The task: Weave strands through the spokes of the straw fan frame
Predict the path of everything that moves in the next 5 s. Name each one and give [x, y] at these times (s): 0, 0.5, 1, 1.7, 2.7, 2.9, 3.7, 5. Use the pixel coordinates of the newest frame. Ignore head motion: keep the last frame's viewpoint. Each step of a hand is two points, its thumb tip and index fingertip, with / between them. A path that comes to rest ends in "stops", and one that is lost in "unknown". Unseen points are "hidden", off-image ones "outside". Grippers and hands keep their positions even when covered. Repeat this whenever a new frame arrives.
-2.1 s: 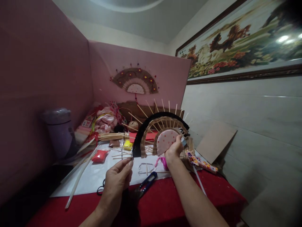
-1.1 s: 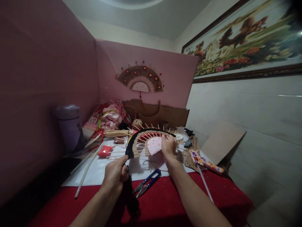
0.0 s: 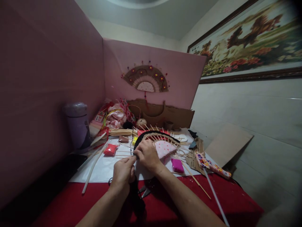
black yarn: [135, 191] [135, 191] [135, 191] [135, 191] [135, 191] [135, 190] [135, 191] [131, 180]
left hand: [140, 155]/[134, 165] [139, 155]/[135, 163] [140, 155]/[137, 162] [140, 155]/[136, 163] [141, 155]/[138, 161] [140, 156]/[138, 161] [140, 156]/[137, 163] [149, 142]/[148, 142]
right hand: [135, 150]/[137, 153] [141, 145]/[141, 148] [138, 149]/[138, 151] [141, 147]/[141, 151] [143, 144]/[142, 148] [142, 142]/[140, 149] [156, 134]/[154, 140] [150, 138]/[147, 139]

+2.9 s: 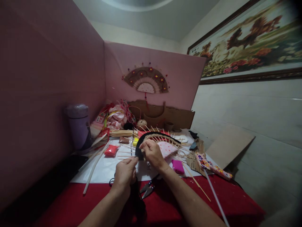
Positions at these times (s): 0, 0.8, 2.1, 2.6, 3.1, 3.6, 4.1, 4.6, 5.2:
straw fan frame with black woven band: [159, 143] [152, 143] [160, 141] stops
black yarn: [135, 191] [135, 191] [132, 181] [131, 183] stops
left hand: [140, 156]/[138, 162] [141, 157]/[137, 163] [149, 143]/[148, 143] [143, 148]/[144, 150] [143, 145]/[145, 148] [146, 145]/[146, 147] stops
right hand: [142, 143]/[141, 150] [156, 135]/[154, 140] [150, 139]/[147, 140] [147, 145]/[143, 146] [150, 145]/[145, 147] [149, 148]/[144, 150] stops

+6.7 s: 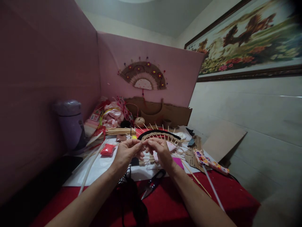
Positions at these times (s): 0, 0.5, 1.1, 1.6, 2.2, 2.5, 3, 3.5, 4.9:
right hand: [149, 141]/[143, 143] [149, 141]/[143, 144] [147, 144]/[142, 147] [146, 145]/[142, 148] [146, 146]/[142, 150] [147, 145]/[143, 150] [146, 146]/[142, 150] [147, 143]/[142, 146] [148, 143]/[142, 145]

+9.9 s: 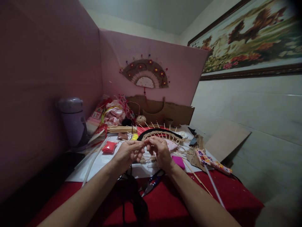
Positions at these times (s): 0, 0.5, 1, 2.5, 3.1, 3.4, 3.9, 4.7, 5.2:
right hand: [150, 139]/[145, 142] [149, 142]/[144, 146] [150, 139]/[145, 142] [147, 141]/[142, 140] [145, 144]/[141, 141] [146, 144]/[142, 140] [145, 145]/[141, 142] [147, 142]/[146, 140] [147, 140]/[147, 138]

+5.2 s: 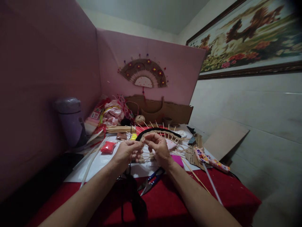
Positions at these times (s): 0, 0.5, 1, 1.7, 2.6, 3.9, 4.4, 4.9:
right hand: [145, 140]/[146, 138] [142, 142]/[143, 141] [142, 144]/[142, 143] [144, 141]/[146, 139] [143, 142]/[145, 140] [145, 141]/[146, 139] [144, 143]/[144, 141] [146, 141]/[147, 138]

